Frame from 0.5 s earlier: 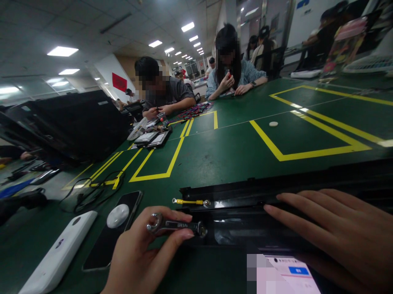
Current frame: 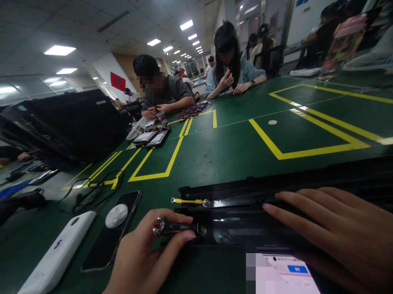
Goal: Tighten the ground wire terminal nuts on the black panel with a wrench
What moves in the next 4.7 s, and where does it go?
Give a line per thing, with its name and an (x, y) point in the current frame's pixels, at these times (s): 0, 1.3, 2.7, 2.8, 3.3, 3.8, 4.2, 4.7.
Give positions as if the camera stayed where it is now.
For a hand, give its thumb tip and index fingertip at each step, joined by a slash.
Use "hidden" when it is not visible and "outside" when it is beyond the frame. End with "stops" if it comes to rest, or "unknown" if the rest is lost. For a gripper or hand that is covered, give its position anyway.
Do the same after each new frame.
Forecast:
silver open-end wrench: (178, 227) (177, 230) (178, 219) (179, 218) (159, 214) (177, 229) (176, 228) (169, 222)
left hand: (177, 226)/(180, 223) (180, 222)/(179, 225) (184, 216)/(189, 220) (184, 217)/(189, 222) (164, 210)/(158, 208) (177, 226)/(180, 224) (175, 225)/(180, 224) (173, 220)/(173, 216)

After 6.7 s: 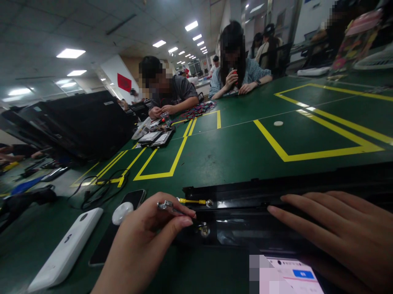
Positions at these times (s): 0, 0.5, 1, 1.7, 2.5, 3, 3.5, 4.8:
silver open-end wrench: (180, 214) (180, 219) (181, 215) (180, 231) (179, 229) (167, 230) (177, 228) (176, 215)
left hand: (184, 213)/(181, 215) (186, 215)/(190, 219) (185, 216)/(189, 219) (184, 225)/(184, 224) (183, 225)/(184, 227) (175, 219)/(171, 223) (181, 225)/(192, 227) (179, 211)/(183, 212)
right hand: (293, 251)/(263, 215) (294, 254)/(263, 215) (294, 250)/(264, 215) (294, 252)/(263, 216) (295, 248)/(272, 217) (296, 255)/(264, 216) stops

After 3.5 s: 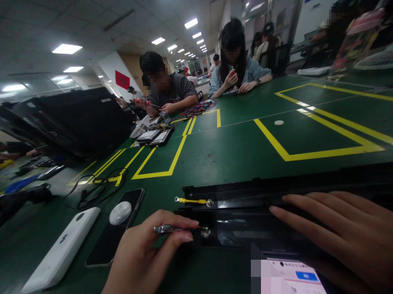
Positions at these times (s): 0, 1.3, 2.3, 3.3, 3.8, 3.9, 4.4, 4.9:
silver open-end wrench: (177, 229) (176, 216) (180, 233) (179, 228) (179, 227) (179, 226) (153, 219) (176, 233)
left hand: (181, 225)/(192, 228) (179, 211)/(184, 212) (185, 224)/(187, 227) (180, 223)/(187, 228) (181, 223)/(188, 227) (182, 222)/(188, 226) (162, 215)/(153, 211) (181, 223)/(181, 227)
right hand: (297, 254)/(265, 216) (298, 254)/(265, 216) (297, 256)/(263, 217) (297, 256)/(263, 216) (295, 253)/(262, 216) (295, 252)/(262, 215) (296, 254)/(273, 221) (295, 254)/(262, 216)

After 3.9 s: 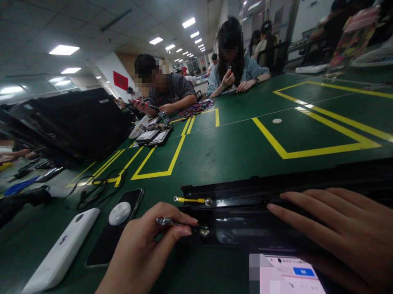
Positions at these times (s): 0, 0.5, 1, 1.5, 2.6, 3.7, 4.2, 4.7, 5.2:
silver open-end wrench: (177, 225) (152, 219) (175, 232) (176, 233) (176, 231) (175, 227) (176, 226) (173, 218) (177, 230)
left hand: (181, 221)/(187, 225) (161, 214)/(152, 210) (180, 221)/(180, 226) (179, 223)/(183, 226) (184, 220)/(184, 225) (178, 220)/(181, 223) (179, 221)/(185, 225) (172, 214)/(171, 211) (180, 221)/(176, 223)
right hand: (293, 249)/(261, 213) (295, 251)/(272, 218) (293, 251)/(261, 214) (297, 247)/(276, 215) (296, 251)/(262, 212) (296, 252)/(261, 213) (293, 247)/(259, 211) (295, 252)/(263, 215) (297, 253)/(263, 214)

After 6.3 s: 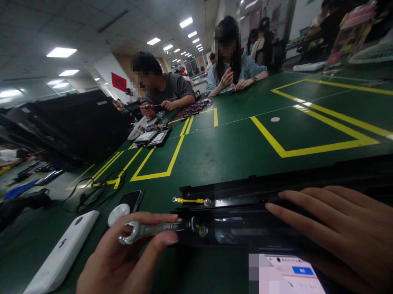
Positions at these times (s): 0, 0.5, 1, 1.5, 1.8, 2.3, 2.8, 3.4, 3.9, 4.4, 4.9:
silver open-end wrench: (161, 229) (165, 228) (169, 227) (173, 226) (173, 226) (174, 227) (176, 225) (175, 222) (175, 219) (179, 226) (178, 226)

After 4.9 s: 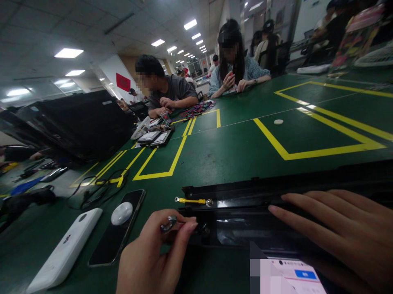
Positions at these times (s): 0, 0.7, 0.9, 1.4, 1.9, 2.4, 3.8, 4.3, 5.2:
silver open-end wrench: (181, 225) (144, 211) (163, 210) (174, 220) (178, 227) (178, 224) (176, 221) (180, 231) (180, 224)
left hand: (186, 212)/(181, 221) (151, 195)/(140, 205) (170, 196)/(153, 200) (181, 214)/(180, 220) (186, 222)/(186, 222) (188, 216)/(188, 223) (180, 217)/(187, 219) (180, 227)/(193, 225) (181, 220)/(195, 221)
right hand: (297, 251)/(263, 214) (298, 252)/(277, 222) (297, 251)/(276, 221) (297, 253)/(265, 215) (297, 251)/(264, 215) (295, 253)/(263, 215) (295, 249)/(270, 214) (297, 252)/(275, 222) (297, 254)/(263, 216)

